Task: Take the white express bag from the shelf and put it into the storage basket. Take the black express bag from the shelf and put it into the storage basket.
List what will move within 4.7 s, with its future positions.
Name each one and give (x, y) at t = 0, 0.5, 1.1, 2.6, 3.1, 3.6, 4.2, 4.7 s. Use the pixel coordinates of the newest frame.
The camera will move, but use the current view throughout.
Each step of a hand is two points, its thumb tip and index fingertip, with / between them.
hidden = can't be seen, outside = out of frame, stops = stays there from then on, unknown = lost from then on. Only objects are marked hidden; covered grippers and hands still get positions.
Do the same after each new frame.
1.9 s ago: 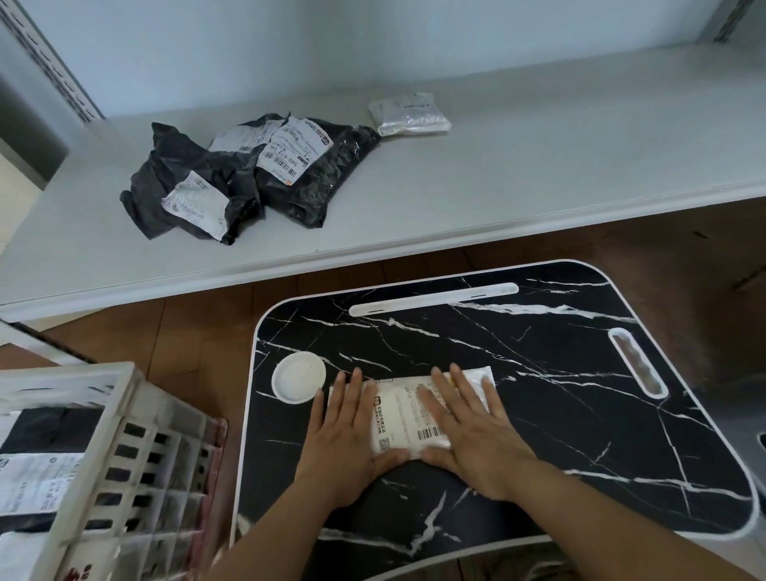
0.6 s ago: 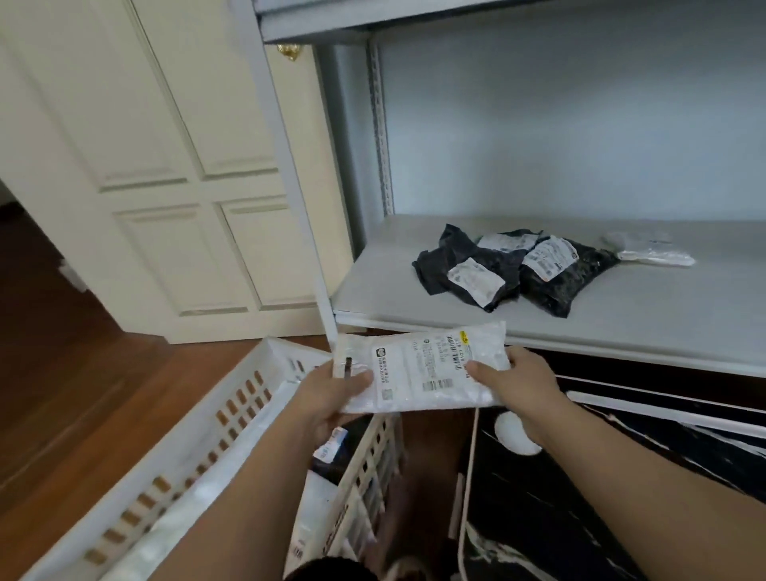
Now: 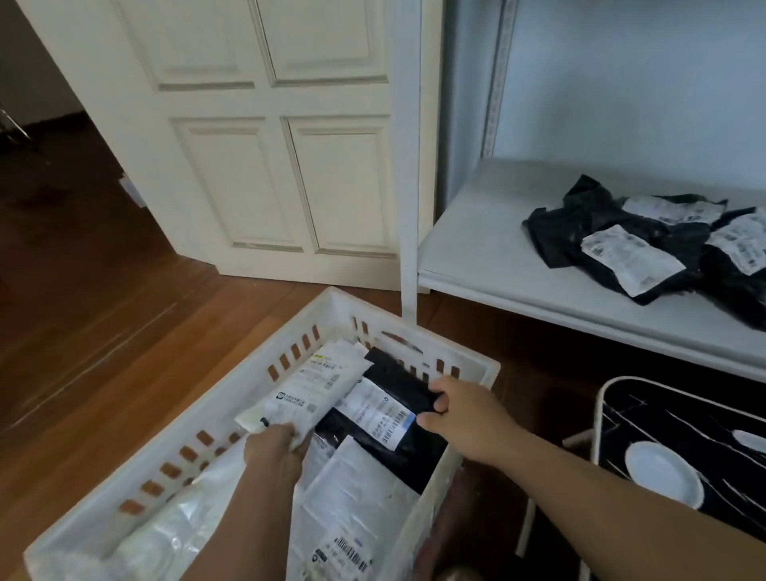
long white express bag: (305, 393) (320, 378) (462, 387) stops
large black express bag: (737, 264) (737, 264) (737, 264) outside outside outside outside outside
left hand: (295, 430)/(281, 422) (360, 396)/(335, 379) (375, 373)/(352, 344) outside outside outside/(765, 512) (765, 483)/(720, 481) outside
right hand: (416, 411)/(426, 379) (398, 428)/(403, 417) (432, 408)/(431, 383) outside outside outside outside outside

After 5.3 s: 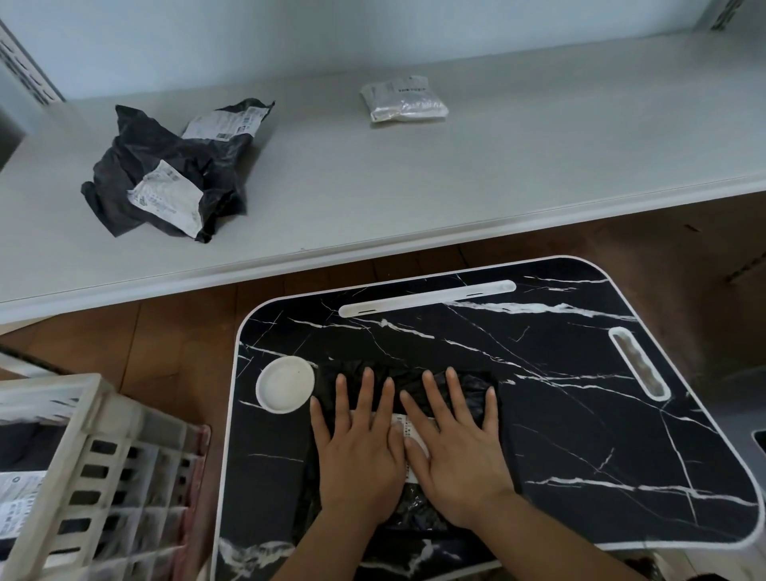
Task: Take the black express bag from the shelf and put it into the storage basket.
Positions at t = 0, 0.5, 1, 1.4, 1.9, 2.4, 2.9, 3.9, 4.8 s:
large black express bag: (409, 453) (409, 445) (411, 441) (420, 455) (420, 472) (380, 487) (378, 435) (389, 442) hidden
left hand: (394, 419)/(385, 389) (393, 419)/(383, 389) (395, 428)/(380, 390) (389, 486)/(363, 404) (384, 508)/(317, 397) (342, 448)/(285, 436) (378, 427)/(362, 410) (368, 428)/(316, 381) outside
right hand: (407, 433)/(409, 401) (402, 438)/(406, 400) (407, 454)/(423, 399) (451, 500)/(475, 416) (463, 519)/(471, 392) (397, 458)/(431, 488) (394, 409)/(407, 386) (440, 421)/(465, 391) (14, 429)/(47, 397)

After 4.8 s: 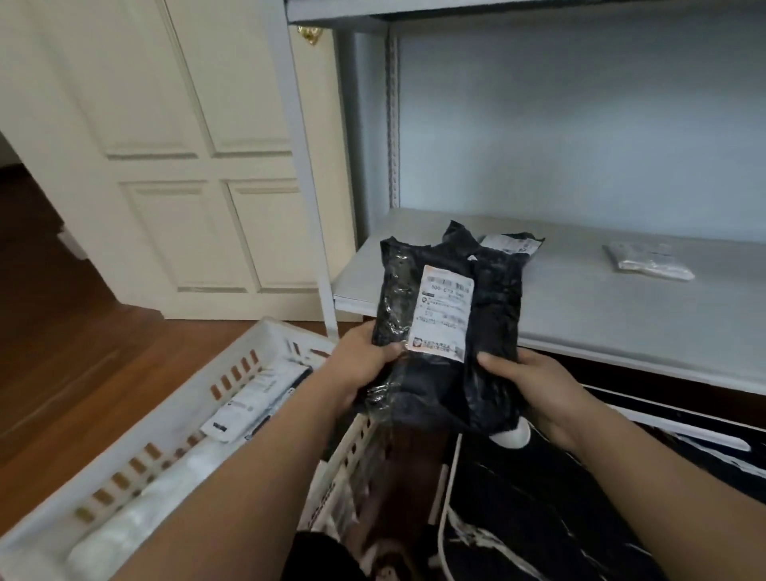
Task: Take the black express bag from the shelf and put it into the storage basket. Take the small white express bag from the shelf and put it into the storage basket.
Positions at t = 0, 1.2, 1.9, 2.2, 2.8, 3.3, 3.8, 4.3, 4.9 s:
large black express bag: (445, 335) (158, 505) (167, 498) hidden hidden hidden hidden hidden hidden
small white express bag: (650, 260) (650, 260) (650, 260) (650, 260) (650, 260) (650, 260) (630, 262) (623, 327) (601, 496)
left hand: (405, 351)/(406, 340) (254, 492)/(229, 466) (327, 375)/(307, 362) (459, 325)/(439, 302) (621, 322)/(612, 299) (610, 301)/(604, 286) (607, 301)/(598, 291) (601, 317)/(590, 300) (564, 466)/(544, 439)
right hand: (474, 357)/(471, 352) (274, 496)/(278, 452) (339, 415)/(349, 377) (481, 354)/(498, 334) (694, 350)/(707, 336) (642, 298)/(649, 259) (604, 287)/(612, 265) (622, 368)/(618, 348) (665, 504)/(672, 468)

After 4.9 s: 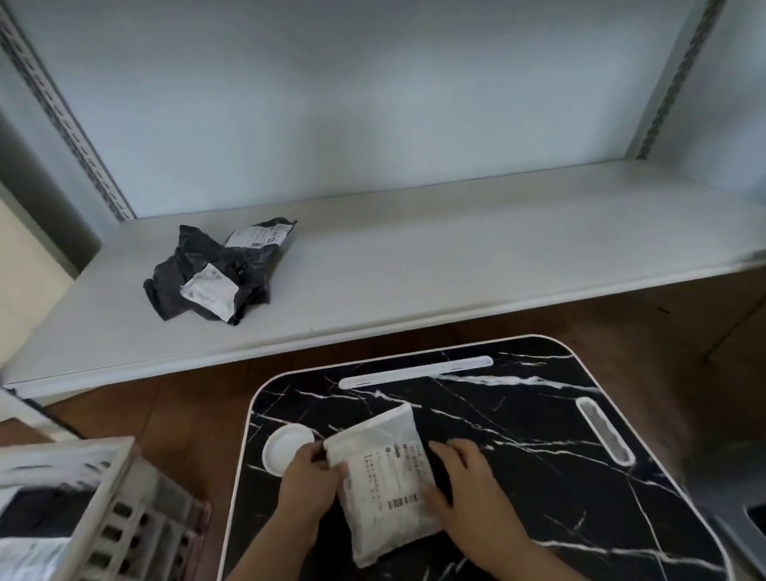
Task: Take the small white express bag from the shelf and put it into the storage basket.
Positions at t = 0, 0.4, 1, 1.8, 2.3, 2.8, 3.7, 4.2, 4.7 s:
small white express bag: (383, 482) (390, 482) (386, 484) (386, 484) (385, 486) (384, 485) (388, 486) (385, 510) (388, 506)
left hand: (342, 471)/(325, 446) (359, 445)/(346, 417) (380, 465)/(369, 427) (382, 467)/(371, 438) (383, 467)/(373, 438) (381, 470)/(376, 436) (381, 479)/(376, 443) (344, 480)/(332, 488) (381, 493)/(378, 453)
right hand: (417, 475)/(423, 429) (407, 448)/(413, 424) (388, 464)/(399, 432) (389, 461)/(398, 433) (390, 464)/(398, 437) (389, 464)/(392, 439) (395, 480)/(415, 457) (424, 468)/(418, 428) (392, 489)/(396, 459)

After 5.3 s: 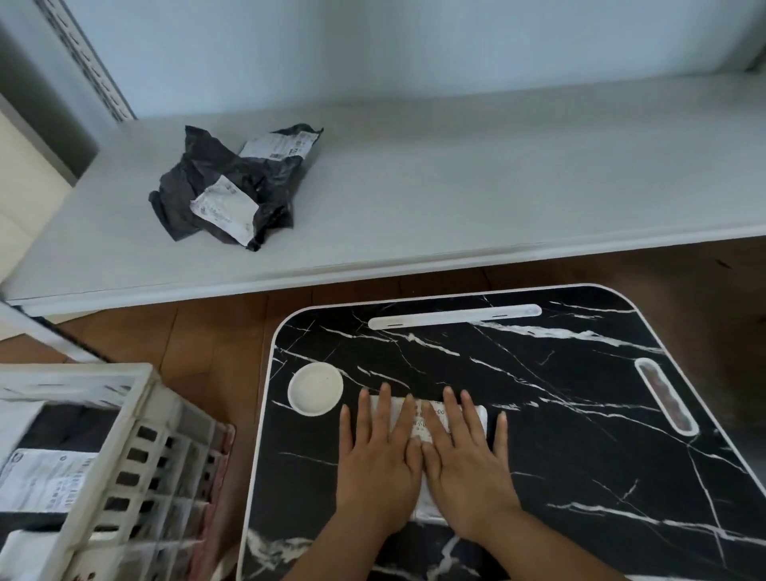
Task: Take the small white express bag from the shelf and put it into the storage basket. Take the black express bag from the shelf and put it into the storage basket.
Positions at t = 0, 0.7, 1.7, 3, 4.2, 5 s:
small white express bag: (424, 458) (374, 390) (35, 498) (80, 447) stops
small black express bag: (231, 210) (231, 210) (231, 210) (231, 210) (305, 313) (438, 442)
left hand: (412, 433)/(402, 410) (322, 396)/(318, 373) outside (95, 360)/(65, 323) (263, 285)/(288, 316) (396, 386)/(410, 398)
right hand: (426, 435)/(431, 408) (379, 347)/(388, 383) (28, 474)/(62, 419) (125, 379)/(203, 320) (342, 272)/(321, 278) (453, 396)/(471, 430)

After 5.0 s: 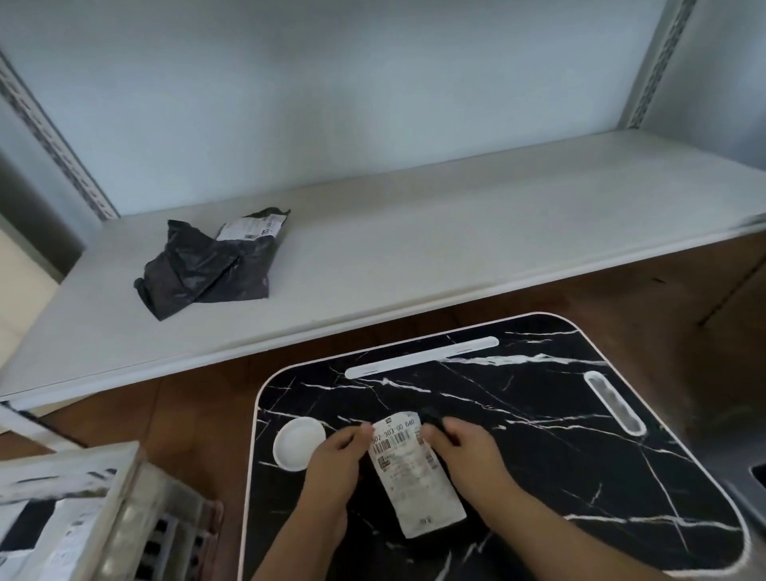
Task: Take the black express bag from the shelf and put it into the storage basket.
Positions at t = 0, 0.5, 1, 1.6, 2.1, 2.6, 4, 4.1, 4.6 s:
small black express bag: (415, 476) (414, 474) (403, 468) (403, 485) (398, 482) (402, 488) (385, 493) (361, 488) (95, 484)
left hand: (370, 426)/(384, 436) (380, 410)/(385, 426) (395, 436)/(384, 399) (425, 506)/(397, 443) (417, 475)/(401, 444) (402, 528)/(376, 468) (379, 491)/(371, 475) (352, 488)/(348, 467) (67, 524)/(77, 498)
right hand: (422, 429)/(439, 456) (430, 419)/(447, 439) (426, 431)/(433, 402) (398, 475)/(410, 440) (395, 471)/(404, 444) (408, 525)/(424, 453) (380, 521)/(391, 458) (361, 495)/(365, 460) (61, 490)/(72, 469)

